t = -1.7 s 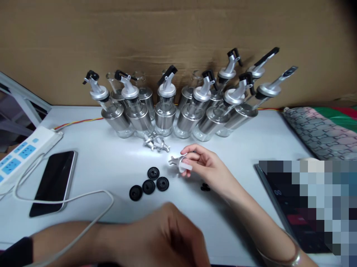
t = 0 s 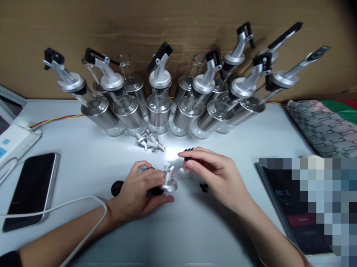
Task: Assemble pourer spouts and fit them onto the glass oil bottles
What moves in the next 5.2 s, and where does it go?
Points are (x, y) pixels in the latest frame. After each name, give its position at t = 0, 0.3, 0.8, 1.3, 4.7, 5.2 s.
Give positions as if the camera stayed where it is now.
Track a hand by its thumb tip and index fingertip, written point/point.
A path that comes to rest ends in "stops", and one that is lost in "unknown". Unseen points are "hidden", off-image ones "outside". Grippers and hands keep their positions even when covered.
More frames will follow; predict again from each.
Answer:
silver pourer spout body: (169, 181) (170, 183) (169, 180) (170, 184) (167, 174) (168, 176)
small black spout tip cap: (187, 159) (180, 161) (178, 166) (179, 169) (172, 161) (175, 165)
left hand: (174, 196)/(170, 186) (175, 203)/(171, 184) (176, 201)/(171, 182) (176, 203)/(171, 187) (167, 188)/(172, 178) (168, 200)/(172, 176)
right hand: (186, 161)/(177, 158) (179, 164)/(176, 161) (179, 167)/(179, 165) (178, 170)/(180, 169) unknown

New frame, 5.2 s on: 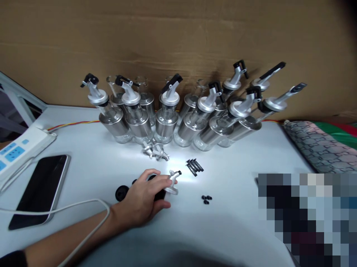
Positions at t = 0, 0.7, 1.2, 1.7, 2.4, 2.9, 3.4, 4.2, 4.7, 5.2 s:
silver pourer spout body: (172, 183) (167, 187) (168, 189) (181, 179) (175, 180) (175, 187) (170, 190) (188, 169) (185, 168) (179, 175)
black ribbed rubber stopper: hidden hidden hidden hidden hidden (163, 177) (167, 179) (173, 184) (172, 184) (173, 188)
left hand: (172, 206)/(176, 183) (159, 213)/(167, 186) (169, 212)/(173, 192) (154, 193)/(170, 178) (156, 185)/(166, 187) (157, 185)/(168, 190) (162, 188)/(170, 186) (165, 188)/(170, 184) (163, 189)/(168, 186) (166, 194)/(170, 189)

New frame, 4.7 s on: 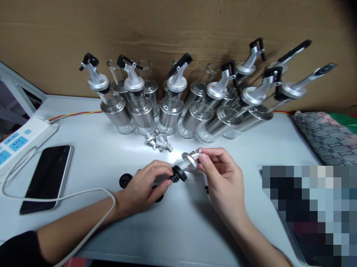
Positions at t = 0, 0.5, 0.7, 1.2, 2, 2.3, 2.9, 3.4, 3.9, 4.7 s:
silver pourer spout body: (191, 159) (185, 165) (185, 165) (184, 168) (183, 170) (182, 170) (183, 172) (178, 177) (177, 178) (172, 165)
black ribbed rubber stopper: (178, 174) (179, 178) (179, 178) (177, 176) (175, 179) (175, 179) (176, 183) (174, 189) (173, 189) (172, 174)
left hand: (168, 179)/(173, 176) (172, 184)/(175, 179) (170, 183)/(175, 182) (170, 185)/(174, 179) (169, 187)/(183, 168) (169, 185)/(182, 169) (169, 187)/(184, 172) (171, 198)/(181, 170) (171, 201)/(184, 172) (171, 182)/(178, 158)
right hand: (201, 155)/(200, 153) (193, 157)/(192, 157) (193, 158)/(192, 158) (190, 160)/(191, 160) (187, 163)/(188, 164) (187, 164)/(189, 165) (186, 164)/(188, 166) (183, 167)/(185, 170) (181, 168)/(182, 171) (177, 181)/(171, 164)

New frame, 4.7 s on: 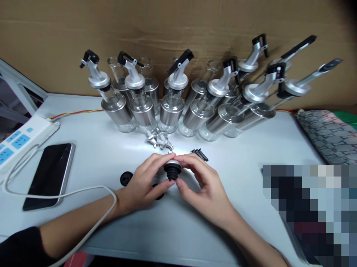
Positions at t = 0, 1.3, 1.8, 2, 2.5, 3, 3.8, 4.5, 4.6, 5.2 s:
silver pourer spout body: (173, 162) (170, 168) (170, 172) (171, 170) (172, 166) (171, 163) (165, 165) (168, 173) stops
small black spout tip cap: hidden hidden hidden hidden hidden hidden (167, 153) (170, 163) stops
black ribbed rubber stopper: (172, 171) (171, 179) (171, 182) (172, 180) (168, 175) (167, 174) hidden hidden hidden hidden
black flip lever: hidden (197, 155) (197, 155) (197, 155) (197, 155) (197, 155) (187, 165) (177, 175) (176, 176) (179, 171)
left hand: (172, 179)/(179, 156) (167, 187)/(170, 177) (169, 188)/(166, 183) (169, 186)/(168, 179) (173, 184)/(179, 166) (170, 175)/(175, 168) (158, 173)/(171, 173) (176, 184)/(172, 184) (175, 182)/(172, 184) (171, 177)/(172, 182)
right hand: (177, 178)/(171, 162) (178, 186)/(173, 171) (177, 187)/(174, 177) (178, 185)/(176, 176) (173, 179)/(176, 181) (175, 175)/(184, 187) (202, 157)/(199, 157) (178, 178)/(181, 183) (177, 181)/(183, 183) (180, 176)/(181, 171)

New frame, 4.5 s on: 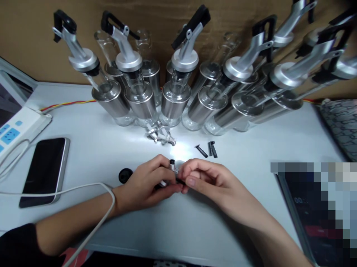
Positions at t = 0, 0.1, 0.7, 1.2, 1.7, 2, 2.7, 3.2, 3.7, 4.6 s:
silver pourer spout body: (170, 173) (172, 172) (170, 172) (169, 177) (166, 181) (166, 179) (167, 182) (168, 183) (167, 183) (165, 193)
small black spout tip cap: (172, 162) (174, 163) (173, 160) (175, 164) (175, 165) (174, 166) (176, 170) hidden hidden hidden
black ribbed rubber stopper: hidden hidden hidden hidden (158, 184) (157, 181) hidden hidden hidden (156, 203)
black flip lever: (181, 180) (180, 182) (183, 175) (181, 173) (176, 180) (179, 177) (179, 182) (179, 183) (175, 182) (182, 203)
left hand: (179, 185)/(174, 185) (178, 184)/(175, 185) (173, 177)/(174, 182) (173, 178)/(175, 182) (186, 192)/(183, 172) (183, 189)/(182, 157) (184, 195)/(182, 164) (183, 196)/(184, 166) (180, 189)/(179, 168) (173, 202)/(176, 184)
right hand: (181, 180)/(185, 185) (180, 183)/(187, 184) (184, 177)/(185, 171) (182, 173)/(182, 167) (180, 175)/(176, 169) (182, 172)/(181, 168) (179, 182)/(177, 170) (178, 183)/(180, 174) (176, 180)/(179, 177) (170, 203)/(174, 184)

